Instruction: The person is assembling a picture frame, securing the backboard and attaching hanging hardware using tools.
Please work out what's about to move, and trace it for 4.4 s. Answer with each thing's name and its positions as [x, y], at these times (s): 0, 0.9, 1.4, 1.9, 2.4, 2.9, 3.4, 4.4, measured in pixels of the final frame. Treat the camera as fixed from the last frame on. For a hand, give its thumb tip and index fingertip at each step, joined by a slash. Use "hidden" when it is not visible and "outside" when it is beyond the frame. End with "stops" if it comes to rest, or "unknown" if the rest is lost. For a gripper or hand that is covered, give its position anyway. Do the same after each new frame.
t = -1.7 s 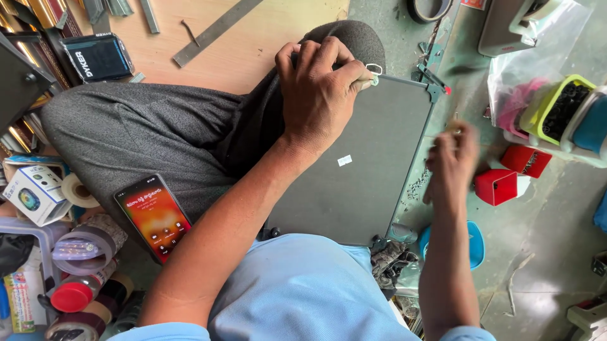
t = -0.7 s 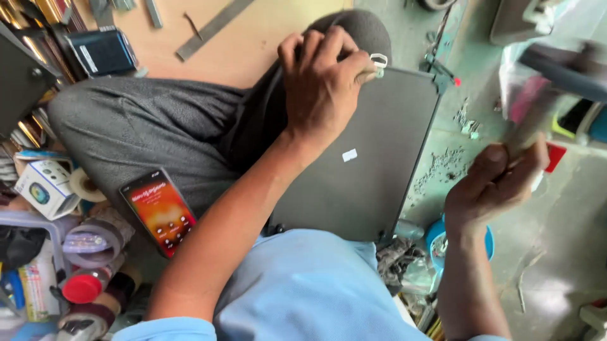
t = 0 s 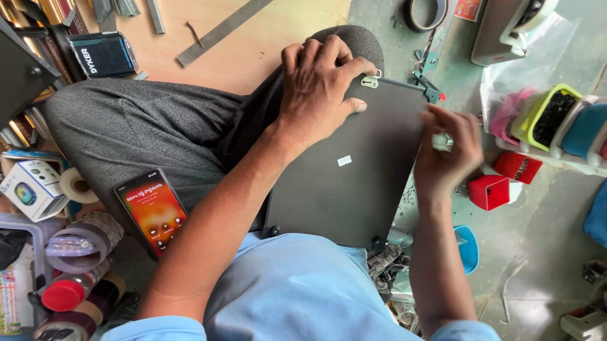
left hand: [364, 108]/[371, 72] [359, 97]/[368, 71] [366, 99]/[376, 72] [313, 203]/[318, 208] [320, 188]/[324, 183] [303, 153]/[305, 140] [354, 135]/[359, 105] [358, 122]/[354, 76]
right hand: [427, 114]/[433, 108] [365, 85]/[372, 80] [381, 81]/[385, 79] [437, 127]/[436, 130] [428, 159]/[438, 152] [414, 195]/[417, 186] [424, 185]/[426, 187] [385, 99]/[391, 101]

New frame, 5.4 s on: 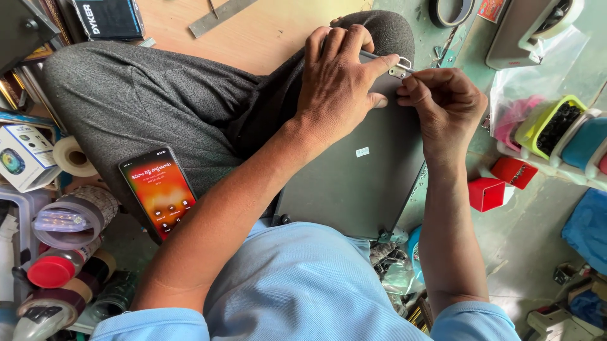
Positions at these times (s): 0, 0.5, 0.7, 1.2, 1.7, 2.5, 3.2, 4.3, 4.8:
left hand: [382, 101]/[393, 56] [383, 98]/[392, 51] [383, 96]/[393, 50] [382, 96]/[392, 51] [379, 100]/[393, 53] [381, 103]/[384, 56] [380, 106]/[383, 57] [381, 106]/[403, 62] [389, 88]/[401, 60]
right hand: [410, 79]/[415, 77] [394, 70]/[399, 64] [392, 70]/[397, 63] [391, 72]/[395, 64] [394, 72]/[402, 65] [396, 158]/[399, 153] [486, 151]/[494, 126] [385, 236]/[391, 214] [383, 226]/[402, 208]

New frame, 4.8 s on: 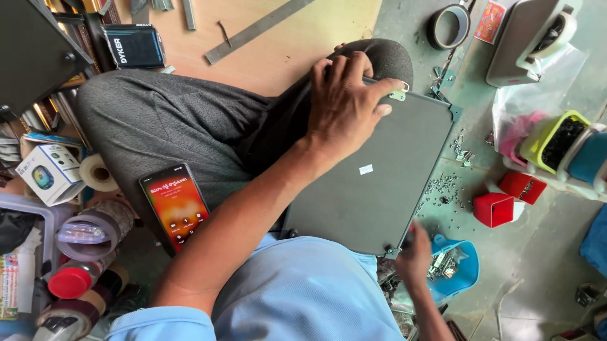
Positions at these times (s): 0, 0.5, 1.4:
cordless drill: hidden [535, 170] [503, 133]
right hand: [388, 241]/[406, 222] [508, 186]/[503, 183] [480, 162]/[491, 130]

